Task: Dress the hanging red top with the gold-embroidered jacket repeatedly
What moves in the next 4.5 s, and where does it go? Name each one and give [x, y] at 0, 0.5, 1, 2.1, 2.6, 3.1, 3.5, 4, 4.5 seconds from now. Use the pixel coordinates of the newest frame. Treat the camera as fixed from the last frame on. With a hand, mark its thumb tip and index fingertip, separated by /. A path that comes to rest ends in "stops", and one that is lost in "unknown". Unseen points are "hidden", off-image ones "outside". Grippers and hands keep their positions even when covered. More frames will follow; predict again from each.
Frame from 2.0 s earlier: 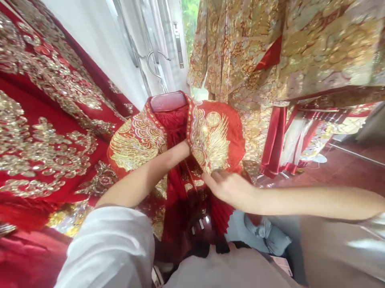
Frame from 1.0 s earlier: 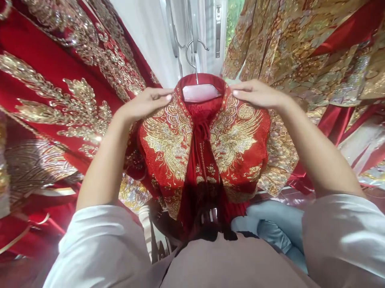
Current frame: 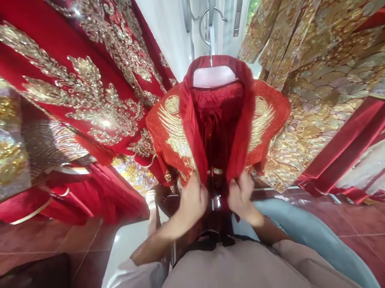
red jacket with gold phoenix embroidery: [217, 132] [214, 133] [214, 130] [215, 127] [215, 124] [214, 128] stops
left hand: [196, 181]/[202, 174] [213, 177]/[214, 168] [211, 173]/[211, 166] [216, 203]/[219, 203] [201, 198]/[200, 199] [199, 195]/[196, 195] [212, 195]/[209, 195] [216, 192]/[214, 188] [216, 191]/[214, 187]
right hand: [235, 173]/[232, 172] [214, 157]/[219, 164] [210, 152]/[213, 140] [216, 183]/[218, 176] [226, 189]/[229, 187] unknown

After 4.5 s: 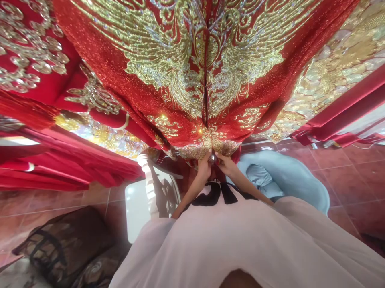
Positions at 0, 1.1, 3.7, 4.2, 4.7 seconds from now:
red jacket with gold phoenix embroidery: [206, 72] [208, 72] hidden [209, 88] [213, 75]
right hand: [213, 153]/[215, 147] [216, 157]/[216, 160] unknown

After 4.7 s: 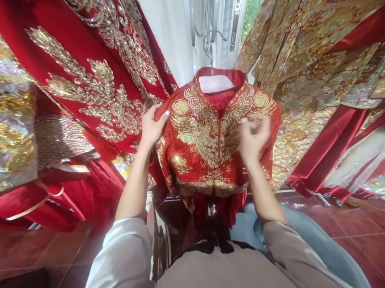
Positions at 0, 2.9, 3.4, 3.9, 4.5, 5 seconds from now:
red jacket with gold phoenix embroidery: [215, 140] [170, 191] [167, 210] [163, 230] stops
red pleated top with drawstring: [219, 102] hidden [208, 151] [210, 144] [213, 146] [213, 148]
left hand: [169, 112]/[166, 107] [165, 175]/[162, 170] unknown

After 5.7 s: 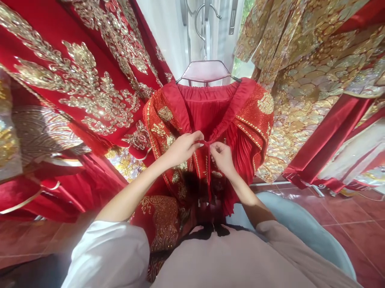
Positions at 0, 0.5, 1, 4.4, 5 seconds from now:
left hand: [199, 144]/[201, 145] [188, 126]/[181, 127] [155, 104]/[156, 105] [266, 65]/[242, 79] [239, 71]/[237, 75]
right hand: [209, 147]/[209, 153] [240, 144]/[238, 147] [262, 91]/[254, 100] unknown

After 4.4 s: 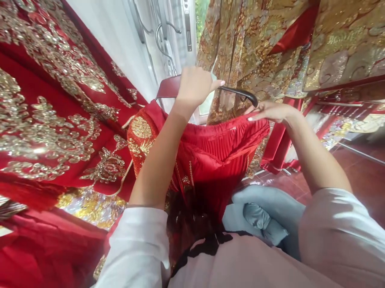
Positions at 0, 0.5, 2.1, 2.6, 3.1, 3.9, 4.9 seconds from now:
red pleated top with drawstring: hidden hidden [194, 160] [187, 155] [189, 154] [189, 156] [191, 153]
left hand: [228, 78]/[210, 91] [206, 84]/[205, 88] [140, 112]/[141, 105] [123, 93]/[135, 105] [140, 103]/[133, 117] [141, 99]/[135, 115] [185, 175]/[184, 181]

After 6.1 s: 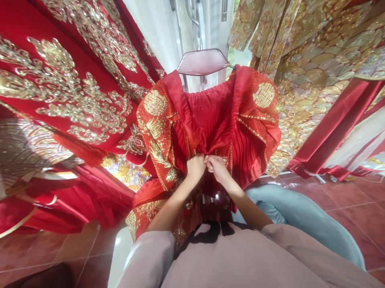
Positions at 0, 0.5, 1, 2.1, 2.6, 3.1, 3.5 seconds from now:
left hand: [204, 159]/[203, 161] [205, 164]/[207, 168] [209, 167]/[210, 171] [220, 153]/[218, 155] [209, 148]/[209, 152] [215, 151]/[213, 155] [217, 152]/[220, 152]
right hand: [206, 159]/[207, 164] [206, 142]/[204, 147] [210, 137]/[207, 136] [213, 170]/[210, 174] [215, 150]/[212, 149] [211, 153]/[220, 144] [221, 150]/[221, 149]

